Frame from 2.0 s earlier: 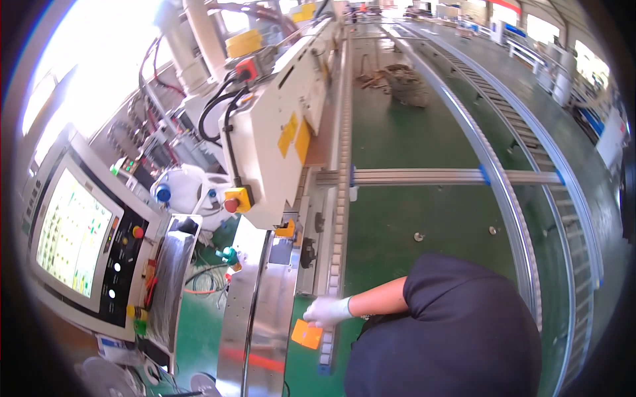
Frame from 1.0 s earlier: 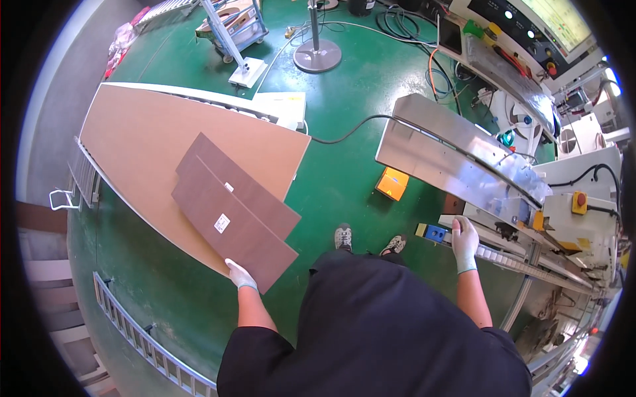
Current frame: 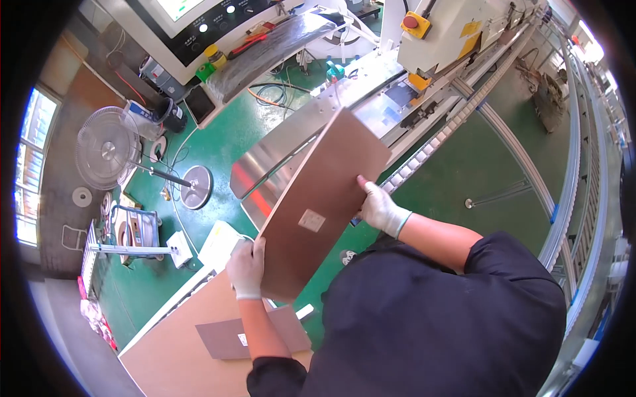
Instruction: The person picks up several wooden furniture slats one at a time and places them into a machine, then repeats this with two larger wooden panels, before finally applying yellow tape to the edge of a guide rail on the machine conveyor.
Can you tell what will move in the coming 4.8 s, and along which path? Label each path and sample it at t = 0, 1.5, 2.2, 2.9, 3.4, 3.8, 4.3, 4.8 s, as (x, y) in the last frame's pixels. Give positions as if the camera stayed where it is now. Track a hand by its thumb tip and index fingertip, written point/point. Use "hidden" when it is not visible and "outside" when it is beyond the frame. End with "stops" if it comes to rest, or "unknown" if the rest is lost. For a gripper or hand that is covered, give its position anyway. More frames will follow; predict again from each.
brown wooden panel with white label: (318, 203) (387, 107) (424, 74) (457, 68) (453, 73) (453, 73) (453, 73) hidden
left hand: (260, 240)/(253, 255) (302, 182)/(282, 170) (367, 134)/(349, 123) (362, 143)/(352, 129) (255, 329)/(255, 341) (278, 347)/(288, 353) (272, 353)/(285, 352) (271, 356)/(281, 349)
right hand: (359, 176)/(347, 182) (391, 143)/(384, 154) (435, 110)/(433, 113) (420, 111)/(424, 110) (400, 128)/(401, 119) (340, 209)/(341, 203) (369, 242)/(360, 240) (439, 163)/(438, 163)

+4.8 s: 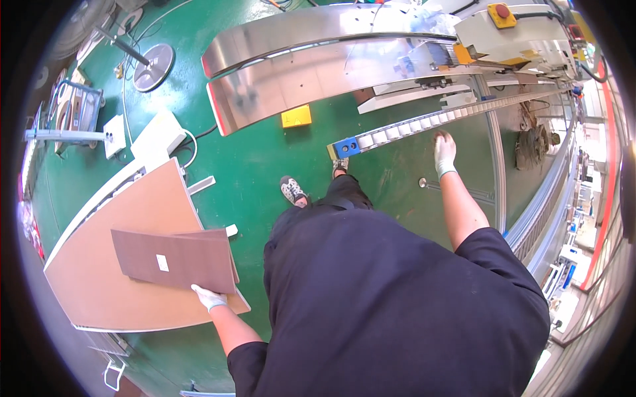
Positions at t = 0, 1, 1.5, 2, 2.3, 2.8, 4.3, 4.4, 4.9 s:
brown wooden panel with white label: (175, 261) (248, 123) (439, 77) (441, 65) (438, 58) (464, 51) (489, 66) (498, 71) (517, 77)
left hand: (190, 286)/(201, 277) (173, 228)/(180, 230) (254, 75)/(237, 88) (260, 62)/(251, 55) (249, 101)/(233, 78) (302, 75)/(283, 57) (387, 42)/(370, 31) (383, 41)/(367, 30) (316, 95)/(310, 71)
right hand: (435, 136)/(432, 134) (271, 148)/(280, 113) (398, 87)/(384, 87) (404, 98)/(393, 93) (408, 95)/(397, 90) (428, 91)/(422, 88) (456, 84)/(453, 85) (454, 82)/(450, 82) (420, 86)/(415, 78)

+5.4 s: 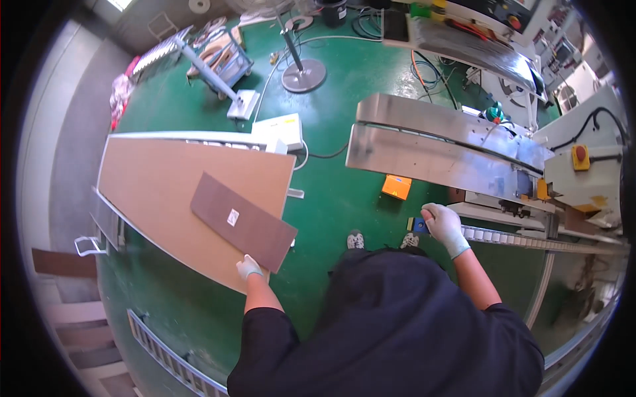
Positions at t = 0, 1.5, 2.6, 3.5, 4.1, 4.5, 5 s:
brown wooden panel with white label: (241, 221) (293, 206) (469, 202) (484, 185) (500, 181) (510, 185) (511, 187)
left hand: (246, 257)/(245, 262) (284, 226)/(302, 219) (423, 161)/(401, 152) (466, 150)/(462, 130) (382, 142)/(375, 121) (425, 153)/(422, 133) (449, 156)/(445, 135)
right hand: (421, 213)/(423, 210) (336, 222)/(337, 211) (427, 215)/(419, 203) (480, 207)/(475, 202) (498, 202)/(487, 202) (521, 211)/(513, 213) (522, 215)/(519, 219)

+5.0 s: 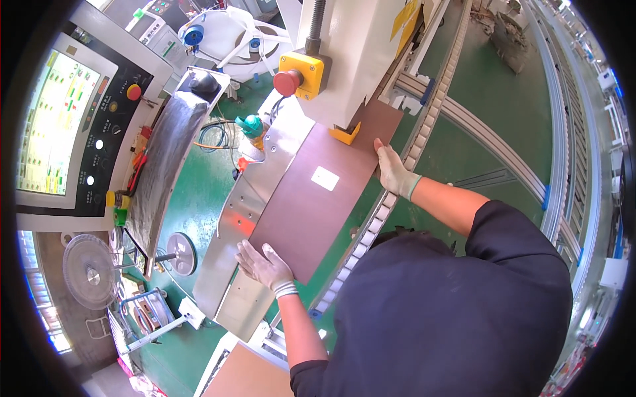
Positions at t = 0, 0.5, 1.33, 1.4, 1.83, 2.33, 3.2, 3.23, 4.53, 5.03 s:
brown wooden panel with white label: (324, 185) (346, 158) (405, 74) (405, 74) (405, 74) (405, 74) (405, 74) (405, 74) hidden hidden
roll of yellow tape: hidden hidden hidden hidden hidden hidden (370, 95) (369, 109) (353, 251) (344, 254)
left hand: (265, 248)/(243, 244) (284, 212)/(263, 205) (277, 213)/(259, 208) (276, 214)/(260, 209) (285, 221)/(271, 213) (307, 218)/(286, 211) (325, 231)/(316, 214) (335, 237)/(324, 217) (316, 286)/(341, 262) (326, 273)/(303, 260)
right hand: (376, 148)/(382, 143) (374, 148)/(376, 153) (347, 163)/(348, 166) (352, 161)/(349, 162) (422, 9)/(411, 10) unknown

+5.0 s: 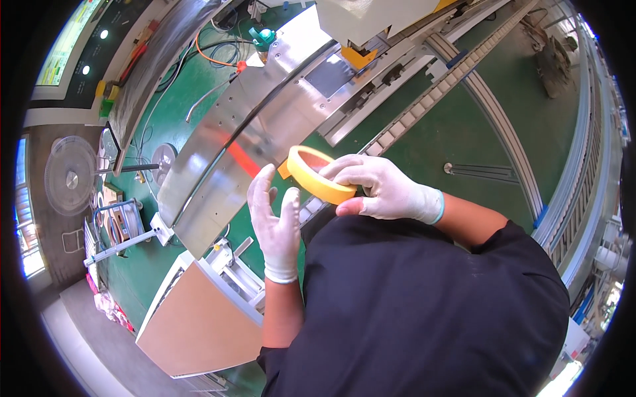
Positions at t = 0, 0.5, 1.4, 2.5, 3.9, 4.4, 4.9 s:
roll of yellow tape: (321, 175) (320, 170) (327, 175) (326, 175) (333, 168) (359, 171) (374, 129)
strip of yellow tape: hidden hidden hidden hidden hidden (330, 189) (353, 163)
left hand: (295, 190)/(273, 170) (324, 207)/(316, 200) (301, 197)/(298, 180) (301, 201)/(301, 188) (309, 192)/(309, 185) (322, 198)/(318, 196) (328, 184)/(327, 183)
right hand: (341, 213)/(336, 188) (336, 220)/(334, 198) (336, 216)/(342, 190) (337, 215)/(336, 189) (342, 208)/(343, 187) (347, 189)/(360, 172) (382, 138)/(388, 135)

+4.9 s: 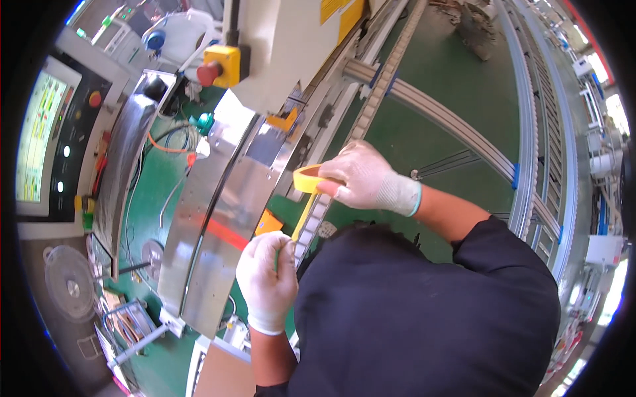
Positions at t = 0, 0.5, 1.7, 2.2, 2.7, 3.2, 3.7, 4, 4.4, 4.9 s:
roll of yellow tape: (316, 180) (419, 8) hidden hidden hidden hidden hidden hidden hidden hidden
strip of yellow tape: (303, 218) (274, 237) (241, 226) (280, 267) (309, 317) (320, 319) (300, 297) (299, 296) (295, 302) (282, 292)
left hand: (287, 244)/(285, 243) (245, 241)/(245, 238) (239, 252)/(240, 254) (269, 287)/(267, 285) (290, 324)/(287, 323) (301, 325)/(301, 325) (292, 306)/(288, 305) (289, 301)/(284, 300) (286, 311)/(283, 311) (279, 299)/(263, 274)
right hand: (322, 187)/(328, 181) (430, 26)/(422, 8) (257, 77)/(246, 40) (286, 254)/(275, 253) (326, 312)/(318, 303) (333, 317)/(333, 299) (304, 293)/(302, 289) (309, 292)/(308, 291) (300, 309)/(295, 297) (290, 291)/(288, 288)

